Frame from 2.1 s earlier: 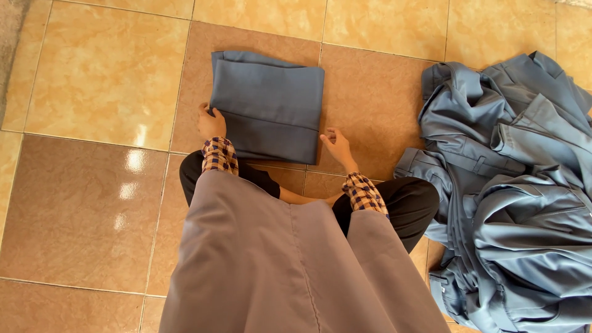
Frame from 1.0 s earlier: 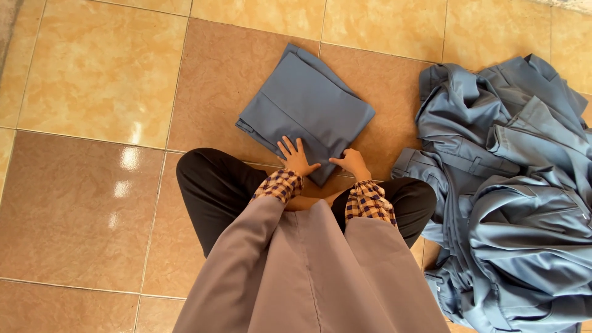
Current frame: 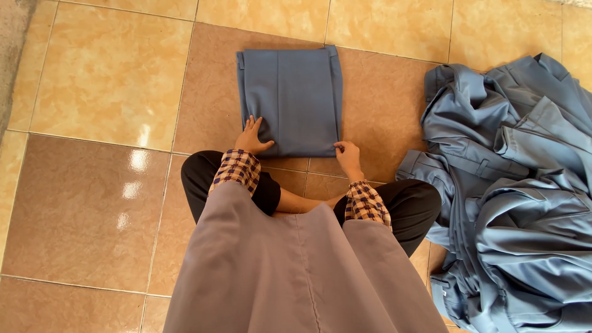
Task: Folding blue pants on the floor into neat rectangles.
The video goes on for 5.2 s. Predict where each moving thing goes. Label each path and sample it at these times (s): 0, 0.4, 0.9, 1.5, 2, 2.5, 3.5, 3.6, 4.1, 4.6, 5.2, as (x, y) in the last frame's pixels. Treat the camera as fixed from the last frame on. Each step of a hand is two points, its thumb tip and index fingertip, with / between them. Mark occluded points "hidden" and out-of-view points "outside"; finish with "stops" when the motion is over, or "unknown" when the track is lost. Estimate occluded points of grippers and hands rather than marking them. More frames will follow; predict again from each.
blue pants: (290, 103) (317, 117) (314, 114) (314, 117) (344, 112) (347, 110) (324, 111) (315, 110) (314, 115) (314, 118) (301, 113)
left hand: (274, 145)/(260, 118) (288, 135)/(280, 114) (297, 131)/(291, 113) (288, 136)/(288, 120) (340, 138)/(331, 122) (286, 124)/(284, 126) (271, 135)/(266, 133) (264, 137)/(259, 135) (268, 141)/(260, 140) (271, 117)/(263, 115) (265, 124)/(247, 114)
right hand: (336, 149)/(333, 145) (346, 150)/(358, 143) (308, 137)/(315, 121) (341, 138)/(357, 137) (360, 117)/(374, 104) (302, 125)/(304, 106) (351, 142)/(366, 133) (347, 142)/(359, 132) (356, 142)/(356, 136) (353, 124)/(357, 126) (341, 125)/(358, 117)

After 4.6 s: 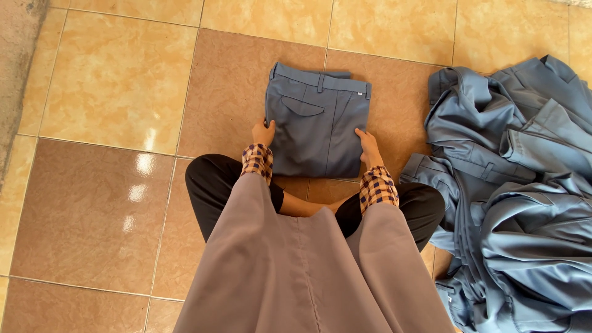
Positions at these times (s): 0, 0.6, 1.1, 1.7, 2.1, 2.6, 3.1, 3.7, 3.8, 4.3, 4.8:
blue pants: (316, 121) (304, 116) (318, 117) (318, 118) (318, 118) (318, 118) (324, 133) (328, 125) (325, 121) (195, 147) (58, 306)
left hand: (274, 121)/(266, 118) (268, 128)/(250, 118) (279, 128)/(273, 120) (316, 127)/(314, 104) (301, 138)/(291, 118) (279, 134)/(263, 121) (291, 122)/(280, 125) (289, 112)/(286, 115) (283, 109)/(281, 113) (143, 161)/(156, 161) outside
right hand: (356, 126)/(360, 128) (344, 127)/(360, 119) (354, 139)/(361, 138) (317, 116)/(327, 104) (327, 137)/(341, 119) (350, 139)/(365, 132) (359, 130)/(364, 135) (366, 122)/(366, 125) (364, 117)/(364, 118) (236, 120)/(256, 108) (77, 252)/(97, 229)

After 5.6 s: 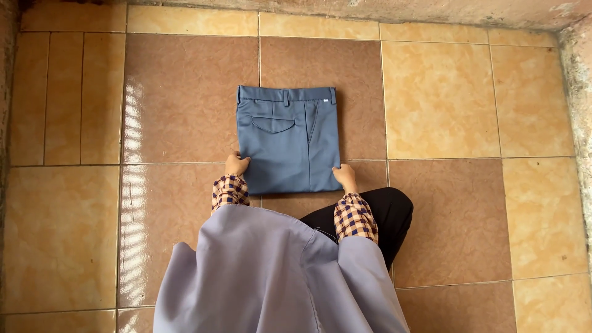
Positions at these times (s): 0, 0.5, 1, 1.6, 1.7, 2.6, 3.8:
blue pants: (289, 140) (300, 135) stops
left hand: (249, 158)/(243, 155) (261, 152)/(244, 135) (283, 152)/(270, 134) (288, 146)/(273, 129) (296, 144)/(281, 127) (460, 206)/(469, 179) outside
right hand: (332, 168)/(338, 168) (319, 152)/(333, 139) (303, 157)/(308, 142) (310, 155)/(316, 139) (316, 152)/(323, 136) (461, 222)/(486, 220) outside

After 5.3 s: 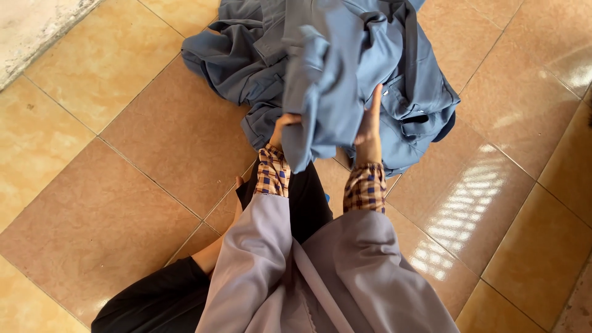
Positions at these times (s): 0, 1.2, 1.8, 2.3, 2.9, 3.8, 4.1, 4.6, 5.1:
blue pants: (331, 88) (146, 176) (142, 194) (124, 198) (157, 174) (177, 162) (170, 177) (154, 181) (124, 207)
left hand: (276, 97)/(281, 96) (122, 212)/(128, 211) (139, 221)/(129, 234) (147, 194)/(146, 192) (129, 209)/(127, 213) (148, 178)/(148, 185) (158, 191)/(157, 201) (123, 197)/(130, 194) (123, 215)/(166, 207)
right hand: (384, 93)/(375, 98) (172, 165)/(158, 154) (179, 168)/(194, 139) (162, 180)/(148, 174) (213, 158)/(207, 131) (216, 130)/(212, 125) (182, 184)/(186, 194) (175, 204)/(165, 162) (140, 192)/(140, 177)

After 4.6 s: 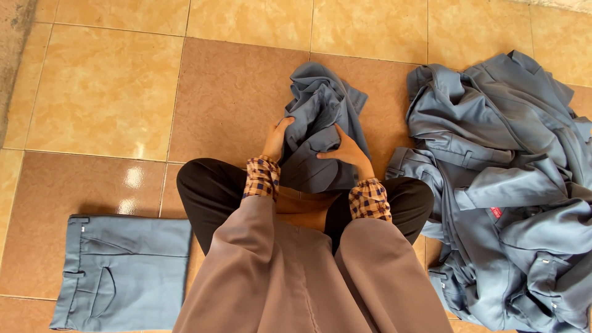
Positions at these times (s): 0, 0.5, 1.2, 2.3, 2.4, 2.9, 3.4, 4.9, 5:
blue pants: (321, 130) (310, 130) (310, 144) (331, 103) (328, 103) (316, 114) (317, 117) (310, 111) (302, 111)
left hand: (293, 114)/(291, 114) (298, 131)/(309, 153) (310, 208)/(327, 210) (255, 108)/(234, 105) (272, 119)/(252, 124) (292, 109)/(273, 113) (294, 108)/(275, 109) (291, 106)/(277, 102) (272, 98)/(258, 94)
right hand: (314, 157)/(334, 125) (323, 132)/(340, 126) (304, 126)/(317, 103) (366, 90)/(372, 98) (360, 90)/(366, 99) (338, 127)/(336, 120) (344, 158)/(340, 156) (306, 135)/(305, 99) (315, 140)/(313, 116)

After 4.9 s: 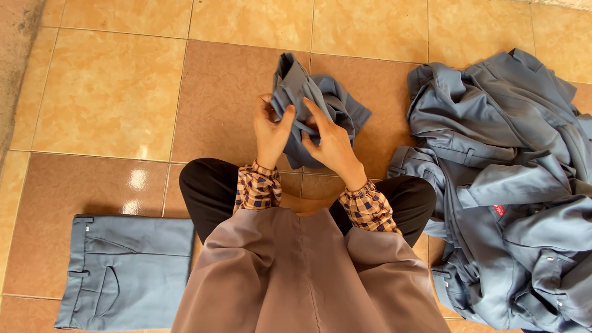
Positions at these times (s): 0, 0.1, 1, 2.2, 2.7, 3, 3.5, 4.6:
blue pants: (310, 109) (302, 110) (278, 123) (303, 111) (287, 126) (293, 130) (296, 59) (249, 92)
left hand: (291, 105)/(277, 101) (272, 98)/(257, 94) (218, 84)/(209, 81) (301, 139)/(308, 128) (242, 91)/(243, 79) (237, 104)/(230, 96) (212, 66)/(158, 33) (242, 132)/(229, 121)
right hand: (306, 134)/(305, 98) (316, 139)/(314, 115) (347, 136)/(350, 134) (330, 144)/(330, 140) (331, 154)/(335, 153) (369, 139)/(367, 136) (424, 97)/(429, 89) (354, 154)/(357, 144)

